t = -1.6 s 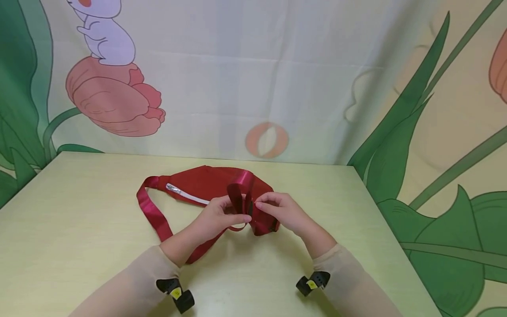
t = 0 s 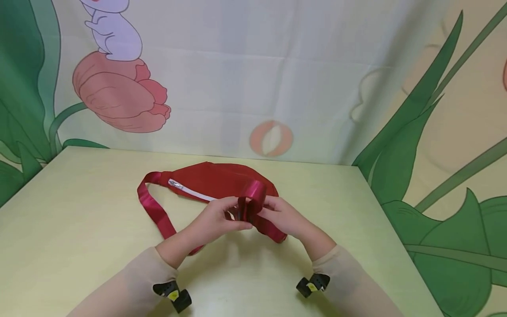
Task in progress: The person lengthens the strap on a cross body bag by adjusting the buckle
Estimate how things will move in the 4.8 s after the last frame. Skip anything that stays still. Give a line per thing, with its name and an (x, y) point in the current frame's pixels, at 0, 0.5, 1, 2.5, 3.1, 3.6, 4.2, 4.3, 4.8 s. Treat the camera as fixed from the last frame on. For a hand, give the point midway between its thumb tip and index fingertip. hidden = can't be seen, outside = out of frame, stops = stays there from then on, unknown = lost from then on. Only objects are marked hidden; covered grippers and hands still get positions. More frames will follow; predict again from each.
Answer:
left hand: (253, 213) (247, 208) (248, 209) (249, 210) (239, 209) (247, 209) (247, 211) (245, 211) (237, 214)

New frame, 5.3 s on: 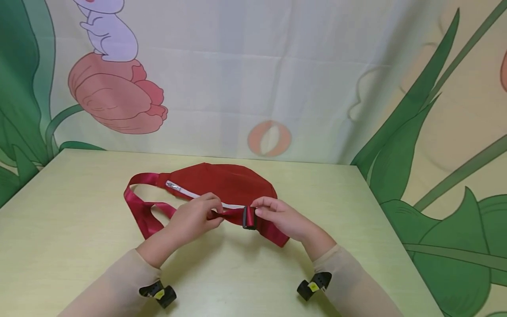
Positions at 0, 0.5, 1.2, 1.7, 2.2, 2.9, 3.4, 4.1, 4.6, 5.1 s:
left hand: (224, 213) (219, 208) (243, 214) (244, 214) (246, 216) (248, 219) (249, 221) (247, 219) (249, 221) (248, 217)
right hand: (253, 206) (248, 207) (259, 212) (252, 211) (246, 211) (251, 214) (251, 216) (255, 224) (252, 219) (255, 219)

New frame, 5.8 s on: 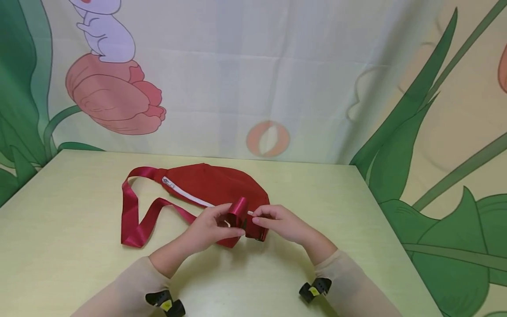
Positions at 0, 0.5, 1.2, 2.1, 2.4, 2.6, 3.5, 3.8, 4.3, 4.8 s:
left hand: (246, 218) (243, 216) (243, 217) (241, 207) (245, 213) (246, 215) stops
right hand: (253, 218) (255, 217) (254, 220) (254, 210) (250, 212) (250, 212) (251, 212) (251, 209) (250, 207) (250, 211)

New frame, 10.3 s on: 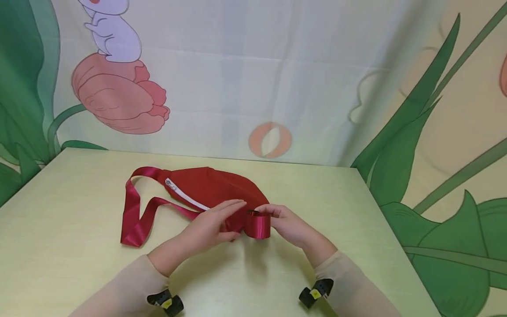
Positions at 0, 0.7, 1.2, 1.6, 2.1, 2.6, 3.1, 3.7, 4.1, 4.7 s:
left hand: (243, 215) (248, 221) (243, 221) (238, 219) (232, 218) (243, 217) (244, 222) (230, 221) (219, 220) (210, 220)

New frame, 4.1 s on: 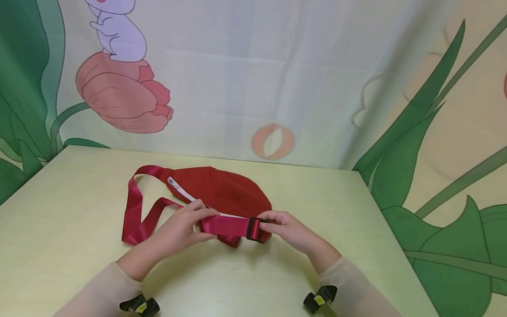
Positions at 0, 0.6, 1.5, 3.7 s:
red cross body bag with strap: (214, 191) (216, 192) (227, 192) hidden
left hand: (221, 221) (212, 221) (174, 206) unknown
right hand: (257, 218) (260, 221) (278, 221) unknown

